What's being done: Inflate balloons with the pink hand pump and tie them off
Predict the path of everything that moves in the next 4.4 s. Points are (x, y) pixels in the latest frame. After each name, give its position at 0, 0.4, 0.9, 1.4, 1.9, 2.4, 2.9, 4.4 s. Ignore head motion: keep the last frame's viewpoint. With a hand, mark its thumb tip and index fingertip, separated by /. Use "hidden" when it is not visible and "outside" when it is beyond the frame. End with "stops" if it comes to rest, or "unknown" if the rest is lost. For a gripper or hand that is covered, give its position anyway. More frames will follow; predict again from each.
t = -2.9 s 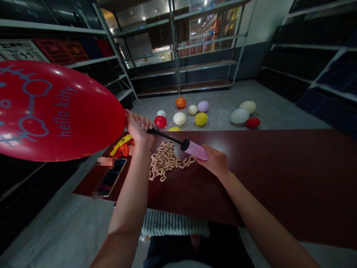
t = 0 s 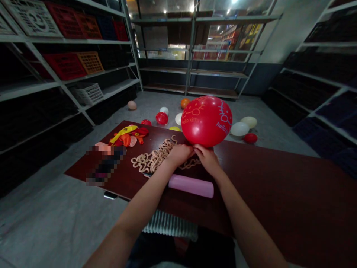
red Hello Kitty balloon: (206, 121) (202, 119) (217, 103) (211, 115) (216, 118) (214, 119) (213, 118) (195, 118)
beige wavy balloon tie: hidden hidden hidden hidden (187, 144) (187, 135) (187, 140) (191, 145)
left hand: (195, 151)/(190, 155) (193, 148)/(190, 149) (175, 126)/(174, 128) (179, 144)/(176, 142) (184, 132)/(182, 131) (183, 140)/(190, 131) (184, 137)/(184, 136) (185, 137)/(193, 135)
right hand: (195, 149)/(191, 148) (196, 148)/(191, 147) (197, 132)/(195, 132) (195, 139)/(192, 139) (201, 137)/(197, 137) (199, 138)/(196, 138) (199, 138)/(196, 138) (193, 141)/(190, 142)

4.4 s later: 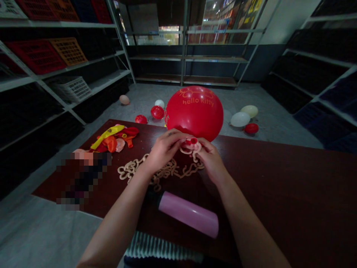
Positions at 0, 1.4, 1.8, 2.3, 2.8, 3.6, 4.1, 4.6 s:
red Hello Kitty balloon: (194, 115) (200, 117) (205, 120) (188, 115) (197, 113) (189, 113) (192, 113) (178, 120)
beige wavy balloon tie: (191, 150) (193, 151) (196, 157) (193, 142) (193, 144) (188, 148) (187, 147) (206, 148)
left hand: (183, 141)/(192, 138) (191, 144)/(194, 143) (191, 150)/(195, 144) (187, 136)/(188, 139) (188, 136)/(190, 134) (179, 131)/(180, 130) (187, 136)/(188, 137) (199, 155)/(208, 152)
right hand: (192, 144)/(189, 144) (189, 150)/(185, 144) (198, 141)/(190, 138) (197, 141)/(197, 150) unknown

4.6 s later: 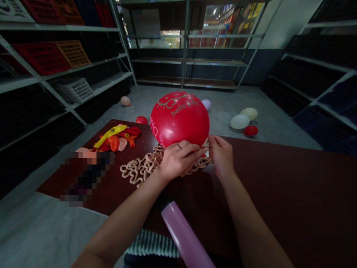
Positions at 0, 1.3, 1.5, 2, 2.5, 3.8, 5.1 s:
red Hello Kitty balloon: (180, 120) (193, 117) (198, 117) (193, 116) (198, 119) (197, 115) (208, 120)
beige wavy balloon tie: (207, 147) (194, 149) (190, 145) (191, 152) (184, 140) (196, 133) (191, 137)
left hand: (200, 153)/(208, 151) (192, 145)/(194, 147) (191, 142)/(196, 142) (191, 148)/(199, 144) (186, 134)/(180, 137) (194, 143)/(196, 135) (193, 139)/(190, 135)
right hand: (208, 136)/(204, 142) (200, 144)/(197, 147) (199, 144)/(195, 143) (189, 152)/(189, 149) (186, 147)/(185, 146) (198, 139)/(197, 141) unknown

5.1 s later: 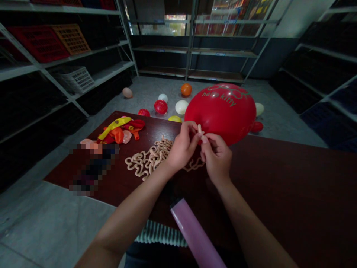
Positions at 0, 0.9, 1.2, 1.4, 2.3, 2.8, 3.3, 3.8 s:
red Hello Kitty balloon: (220, 114) (210, 112) (203, 112) (214, 113) (200, 107) (192, 106) (208, 28) outside
beige wavy balloon tie: (200, 132) (200, 131) (194, 131) (195, 130) (185, 130) (197, 133) (203, 73) (208, 20)
left hand: (202, 134)/(199, 130) (205, 133)/(199, 138) (194, 129)/(191, 135) (194, 125)/(190, 131) (178, 115)/(178, 131) (192, 124)/(193, 138) unknown

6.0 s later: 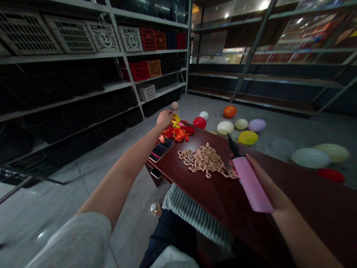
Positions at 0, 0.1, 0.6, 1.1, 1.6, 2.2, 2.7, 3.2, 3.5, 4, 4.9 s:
pink hand pump: hidden (254, 181) (265, 186) (258, 188) (259, 189) (261, 188) (262, 189) (258, 186) (242, 174) (238, 165) (248, 162)
yellow balloon: (176, 119) (179, 110) (221, 125) (221, 133) (222, 137) (231, 139) (233, 140) (227, 142) (219, 135) (204, 131) (210, 133)
left hand: (175, 114)/(175, 116) (176, 105)/(178, 107) (213, 124)/(220, 119) (221, 133)/(225, 128) (225, 137)/(229, 133) (237, 140)/(240, 138) (241, 143)/(246, 145) (235, 136)/(244, 145) (222, 130)/(225, 140) (201, 125)/(202, 135) (196, 124)/(198, 136)

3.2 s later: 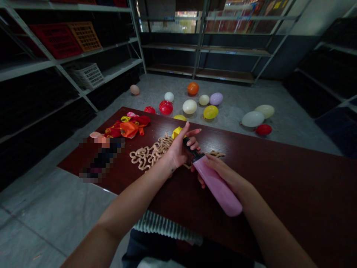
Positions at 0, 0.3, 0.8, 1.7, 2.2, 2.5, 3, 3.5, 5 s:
pink hand pump: (216, 182) (200, 171) (197, 157) (206, 150) (195, 152) (192, 152) (199, 149) (207, 151) (209, 150)
yellow balloon: (177, 133) (163, 129) (138, 130) (133, 135) (143, 126) (142, 122) (120, 120) (121, 123) (115, 122)
left hand: (188, 122)/(199, 131) (173, 116)/(177, 129) (149, 114)/(151, 127) (141, 114)/(147, 129) (164, 122)/(167, 135) (163, 122)/(166, 135) (143, 117)/(145, 128) (145, 118)/(147, 130) (139, 116)/(142, 129)
right hand: (202, 159)/(196, 160) (193, 174)/(191, 166) (200, 169)/(197, 152) (210, 157)/(216, 146) (198, 161)/(206, 151) (194, 161)/(202, 150) (202, 158)/(211, 146) (208, 159)/(216, 148) (211, 157)/(219, 146)

